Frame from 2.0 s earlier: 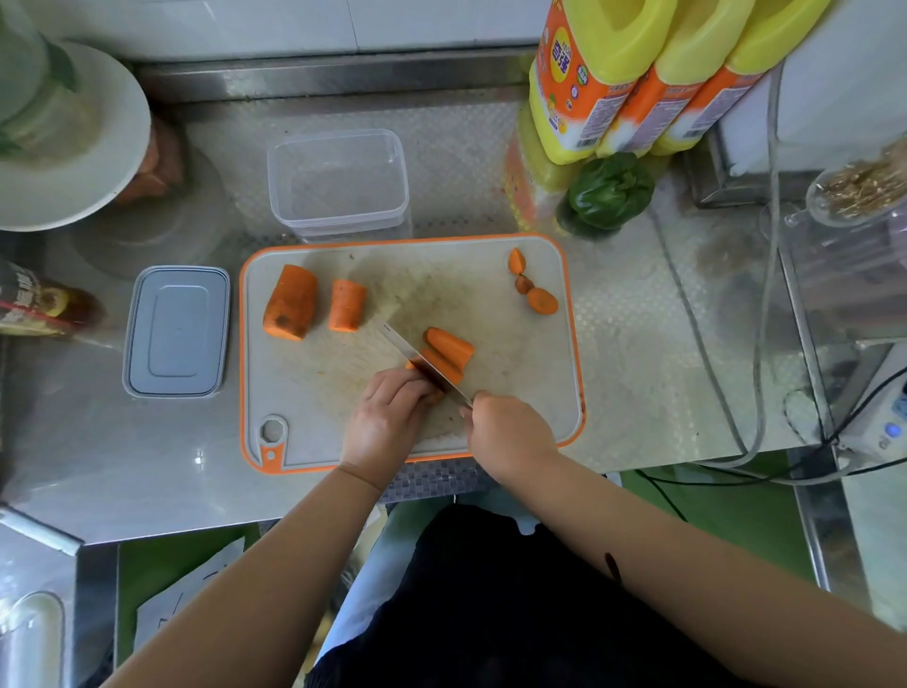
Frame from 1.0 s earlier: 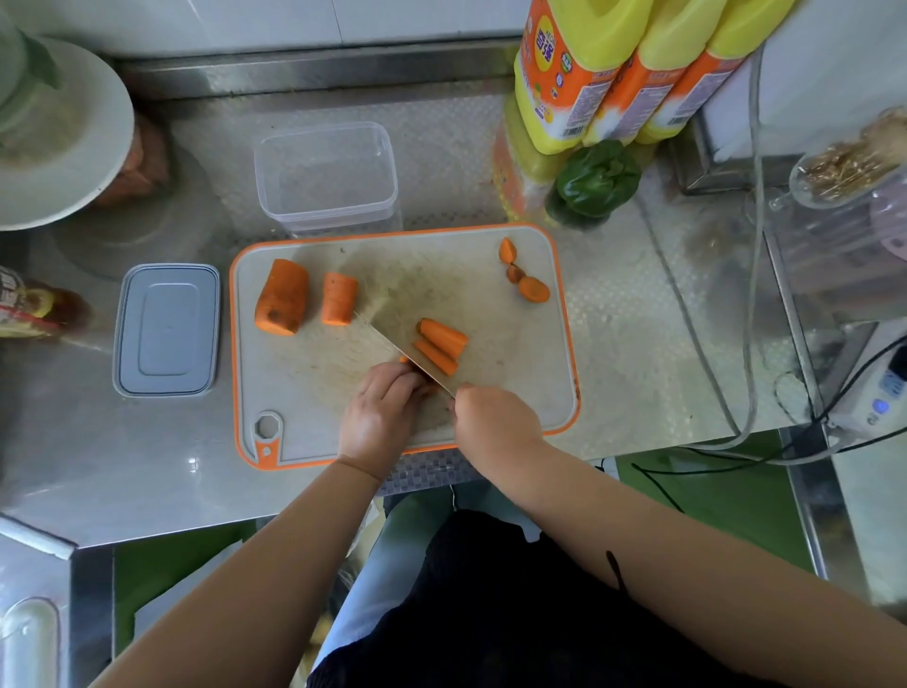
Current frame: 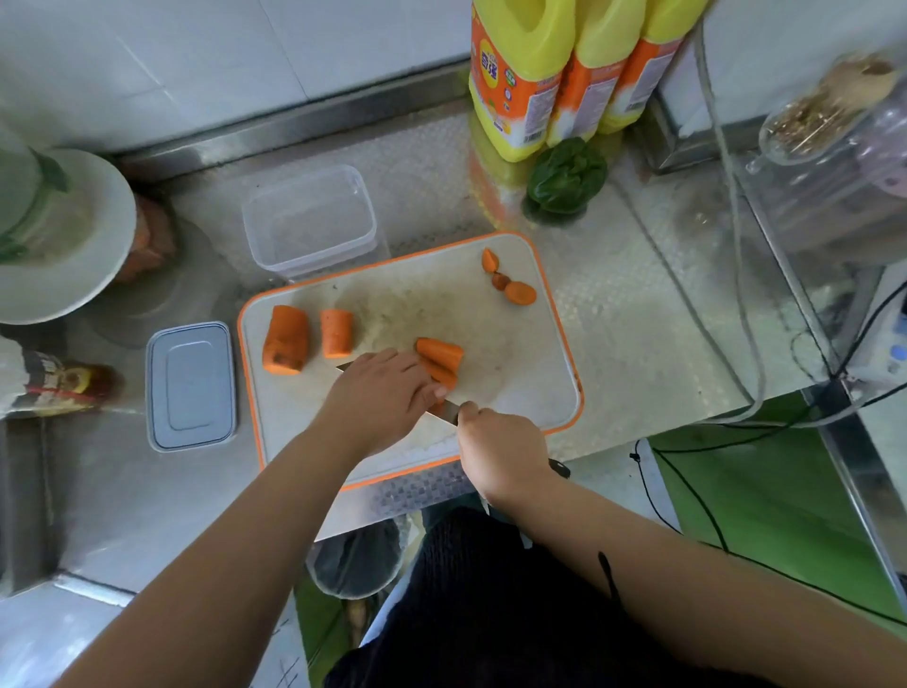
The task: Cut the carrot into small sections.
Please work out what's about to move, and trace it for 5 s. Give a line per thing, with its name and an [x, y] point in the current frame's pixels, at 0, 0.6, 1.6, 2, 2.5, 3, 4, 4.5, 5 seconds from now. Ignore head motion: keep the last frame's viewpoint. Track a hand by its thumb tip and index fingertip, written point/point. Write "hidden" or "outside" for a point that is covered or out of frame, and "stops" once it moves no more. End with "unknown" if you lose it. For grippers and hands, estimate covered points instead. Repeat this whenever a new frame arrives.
steel kitchen knife with black handle: [437, 407] [445, 378] [421, 394] [414, 375] [412, 384] [407, 385] [432, 411] [424, 419] [463, 312]
left hand: [436, 380]/[419, 393] [405, 384]/[401, 382] [420, 404]/[420, 402] [420, 403]/[422, 402] [419, 406]/[420, 402] [417, 405]/[418, 406] [409, 385]/[404, 395] [445, 365]/[430, 377] [423, 433]/[420, 377]
right hand: [480, 478]/[476, 443] [474, 405]/[480, 404] [471, 416]/[469, 415] [453, 403]/[472, 412] [456, 412]/[465, 421] [457, 422]/[462, 420] [464, 454]/[464, 423] [455, 462]/[459, 420] [499, 357]/[509, 345]

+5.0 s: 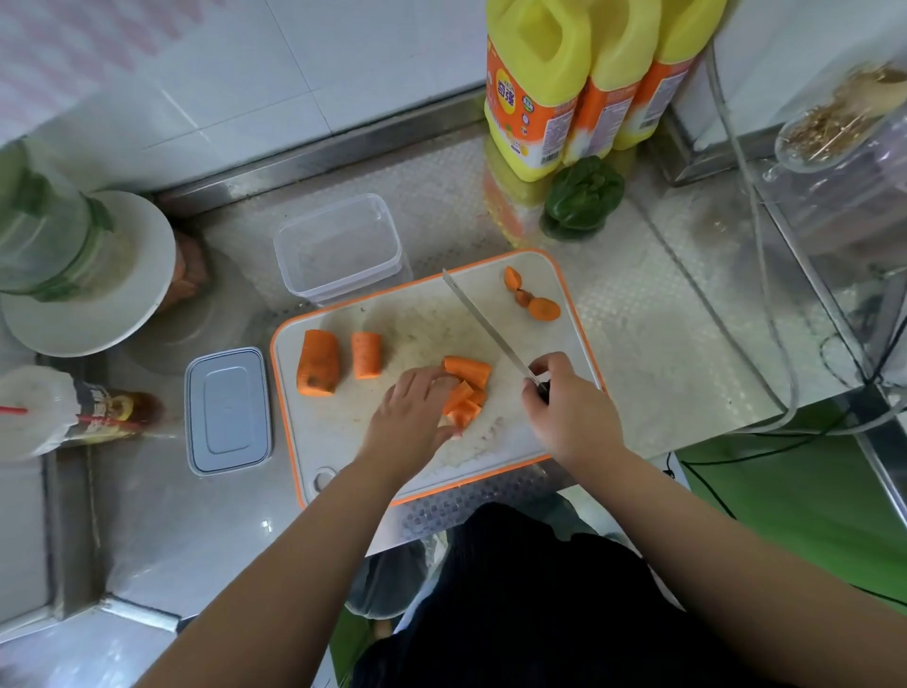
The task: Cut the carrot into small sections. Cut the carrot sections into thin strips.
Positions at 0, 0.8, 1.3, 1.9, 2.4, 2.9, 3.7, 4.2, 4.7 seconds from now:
steel kitchen knife with black handle: [490, 331] [477, 342] [466, 355] [474, 373] [441, 419] [448, 389] [446, 399] [442, 399] [433, 396]
orange carrot piece: [456, 409] [451, 418] [447, 420] [448, 426] [417, 450] [438, 422] [438, 421] stops
left hand: [453, 450]/[448, 395] [450, 437]/[445, 415] [441, 430]/[436, 412] [438, 451]/[446, 426] [416, 452]/[409, 445] [432, 432]/[437, 415] [430, 420]/[430, 420] [428, 416]/[434, 416] [423, 419]/[434, 419]
right hand: [527, 374]/[536, 361] [519, 384]/[525, 370] [514, 387]/[514, 372] [519, 392]/[520, 379] [490, 422]/[526, 428] [496, 399]/[525, 405] [492, 409]/[518, 418] [484, 409]/[501, 413] [478, 406]/[509, 417]

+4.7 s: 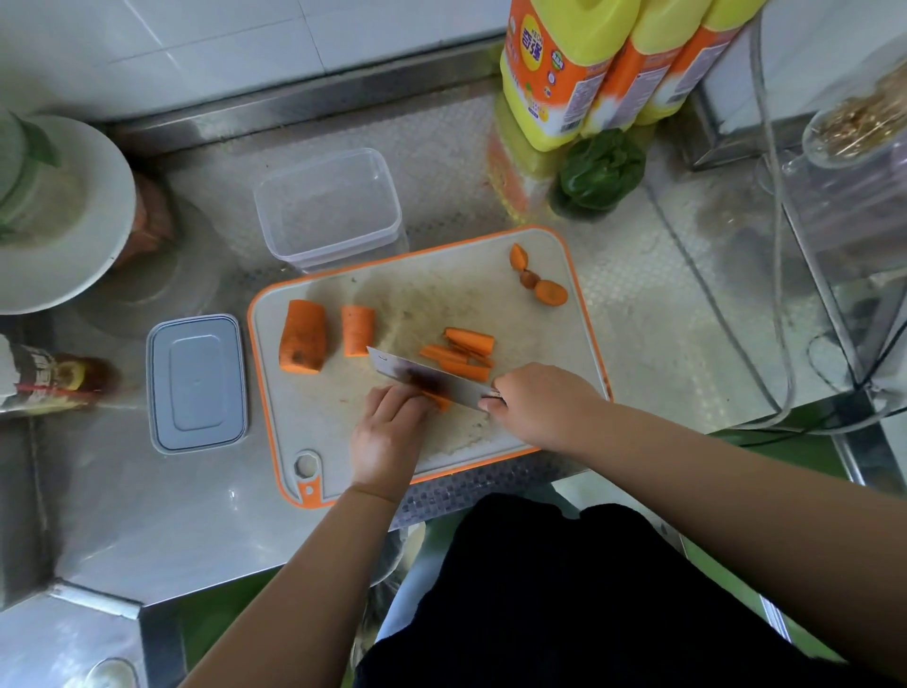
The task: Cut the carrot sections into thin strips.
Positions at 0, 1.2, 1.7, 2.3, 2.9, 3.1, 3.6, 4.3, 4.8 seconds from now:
steel kitchen knife with black handle: [432, 380] [418, 382] [413, 386] [416, 394] [446, 421] [440, 424] [469, 356] [473, 344] [451, 376]
left hand: [417, 403]/[428, 403] [415, 404]/[424, 402] [414, 408]/[424, 403] [400, 413]/[403, 406] [454, 380]/[437, 386] [454, 358]/[443, 366] [417, 389]/[397, 362] [439, 390]/[434, 372] [436, 404]/[411, 396]
right hand: [480, 393]/[514, 408] [462, 396]/[491, 412] [456, 392]/[480, 393] [479, 404]/[485, 389] [483, 450]/[490, 422] [486, 447]/[494, 416] [525, 385]/[538, 376] [523, 386]/[537, 380] [497, 405]/[508, 404]

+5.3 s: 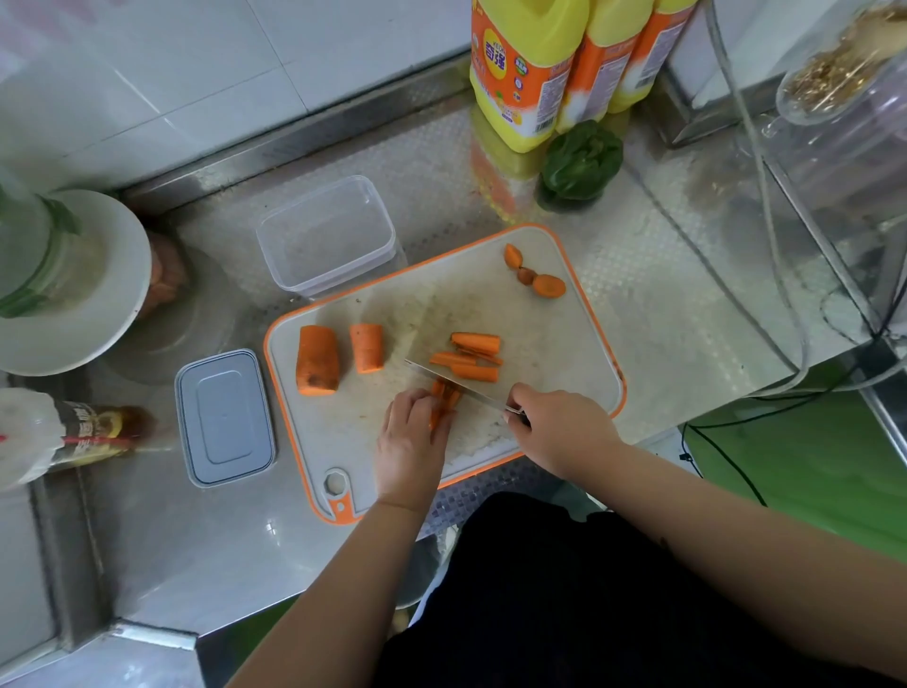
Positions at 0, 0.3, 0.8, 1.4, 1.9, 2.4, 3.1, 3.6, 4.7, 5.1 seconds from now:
steel kitchen knife with black handle: [459, 386] [461, 382] [460, 380] [456, 392] [456, 390] [452, 389] [443, 397] [438, 388] [433, 402] [444, 393]
left hand: [447, 410]/[437, 409] [445, 403]/[436, 405] [446, 407]/[441, 405] [448, 401]/[445, 402] [443, 406]/[436, 405] [440, 406]/[440, 408] [441, 410]/[440, 411] [433, 412]/[433, 412] stops
right hand: [508, 406]/[520, 407] [509, 405]/[521, 408] [511, 405]/[521, 405] [513, 416]/[514, 413] [501, 412]/[511, 416] [498, 413]/[508, 417] [503, 425]/[502, 422] [490, 415]/[502, 420] [489, 424]/[497, 425] [487, 420]/[505, 430]

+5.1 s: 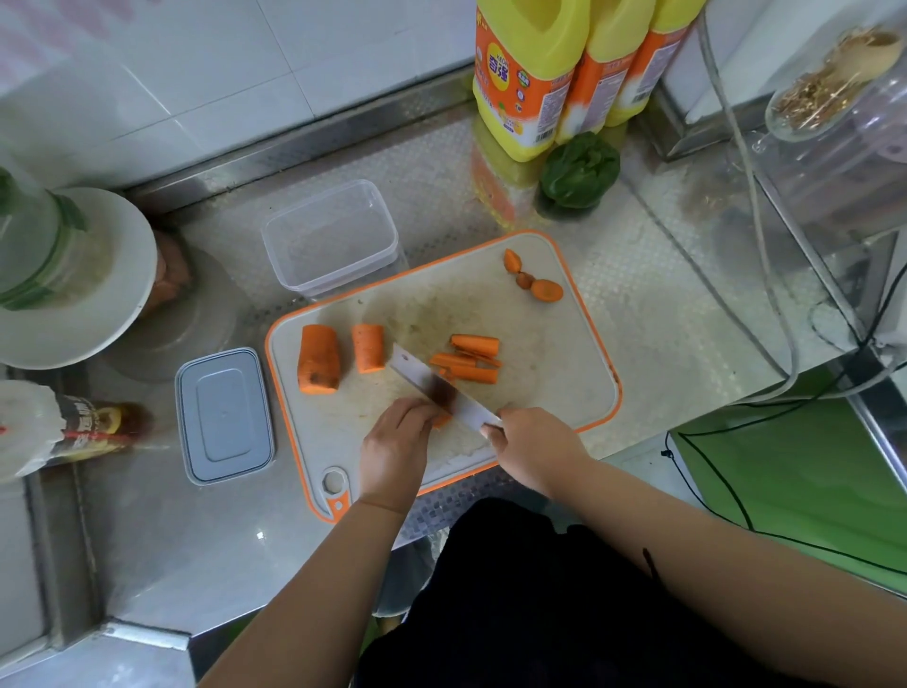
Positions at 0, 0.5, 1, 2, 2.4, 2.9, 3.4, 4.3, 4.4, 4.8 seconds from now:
steel kitchen knife with black handle: [444, 393] [430, 409] [438, 395] [427, 402] [422, 408] [424, 409] [462, 361] [458, 432] [460, 431] [459, 440]
orange carrot piece: [438, 414] [437, 402] [434, 408] [435, 398] [439, 401] [440, 399] [442, 399] [464, 407] stops
bunch of long carrot slices: [471, 359] [471, 359] [471, 359] [471, 359] [471, 359] [471, 359] [471, 359] [484, 359] [486, 360] [492, 365]
left hand: [427, 413]/[434, 412] [427, 417]/[426, 416] [422, 419]/[425, 418] [424, 424]/[425, 426] [421, 421]/[419, 424] [421, 423]/[422, 423] [435, 433]/[440, 417] [474, 377]/[484, 321] [473, 378]/[477, 330] [471, 359]/[467, 332]
right hand: [486, 420]/[503, 431] [478, 428]/[493, 432] [479, 421]/[497, 436] [468, 426]/[488, 440] [469, 430]/[487, 435] [467, 432]/[484, 440] [491, 397]/[519, 422] [538, 460]/[545, 432] [538, 462]/[545, 430] [531, 471]/[546, 448]

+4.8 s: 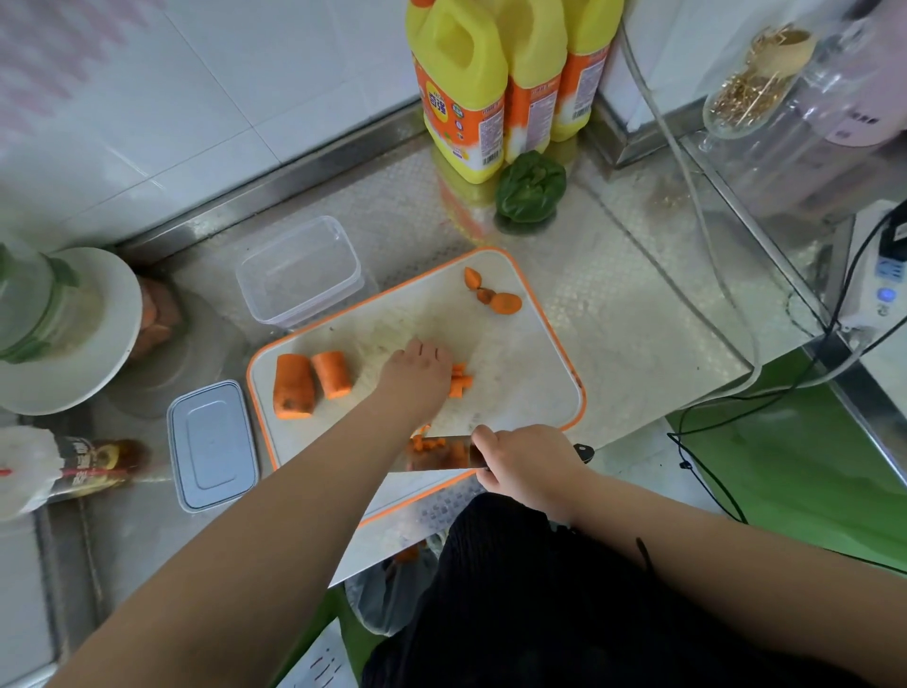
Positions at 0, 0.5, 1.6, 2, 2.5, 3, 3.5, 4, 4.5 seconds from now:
steel kitchen knife with black handle: [425, 454] [424, 449] [446, 349] [430, 361] [473, 377] [489, 371] [471, 348] [445, 373] [441, 371]
orange carrot piece: [421, 427] [421, 427] [430, 367] [433, 348] [431, 345] [438, 352] [444, 358] [432, 344] [432, 344]
bunch of long carrot slices: [456, 379] [455, 377] [378, 355] [406, 416] [408, 427] [408, 427] [408, 427] [410, 428] [391, 428]
left hand: [438, 375]/[434, 349] [438, 369]/[440, 359] [379, 365]/[369, 354] [414, 434]/[392, 410] [480, 394]/[479, 350] [454, 347]/[434, 315] [387, 359]/[400, 334] [400, 453]/[397, 429] [354, 430]/[358, 418]
right hand: [498, 479]/[508, 455] [499, 473]/[505, 454] [486, 366]/[514, 388] [485, 385]/[505, 374] [496, 411]/[516, 388] [540, 417]/[558, 393] [526, 393]/[542, 370] [499, 411]/[512, 387] [497, 409]/[509, 387]

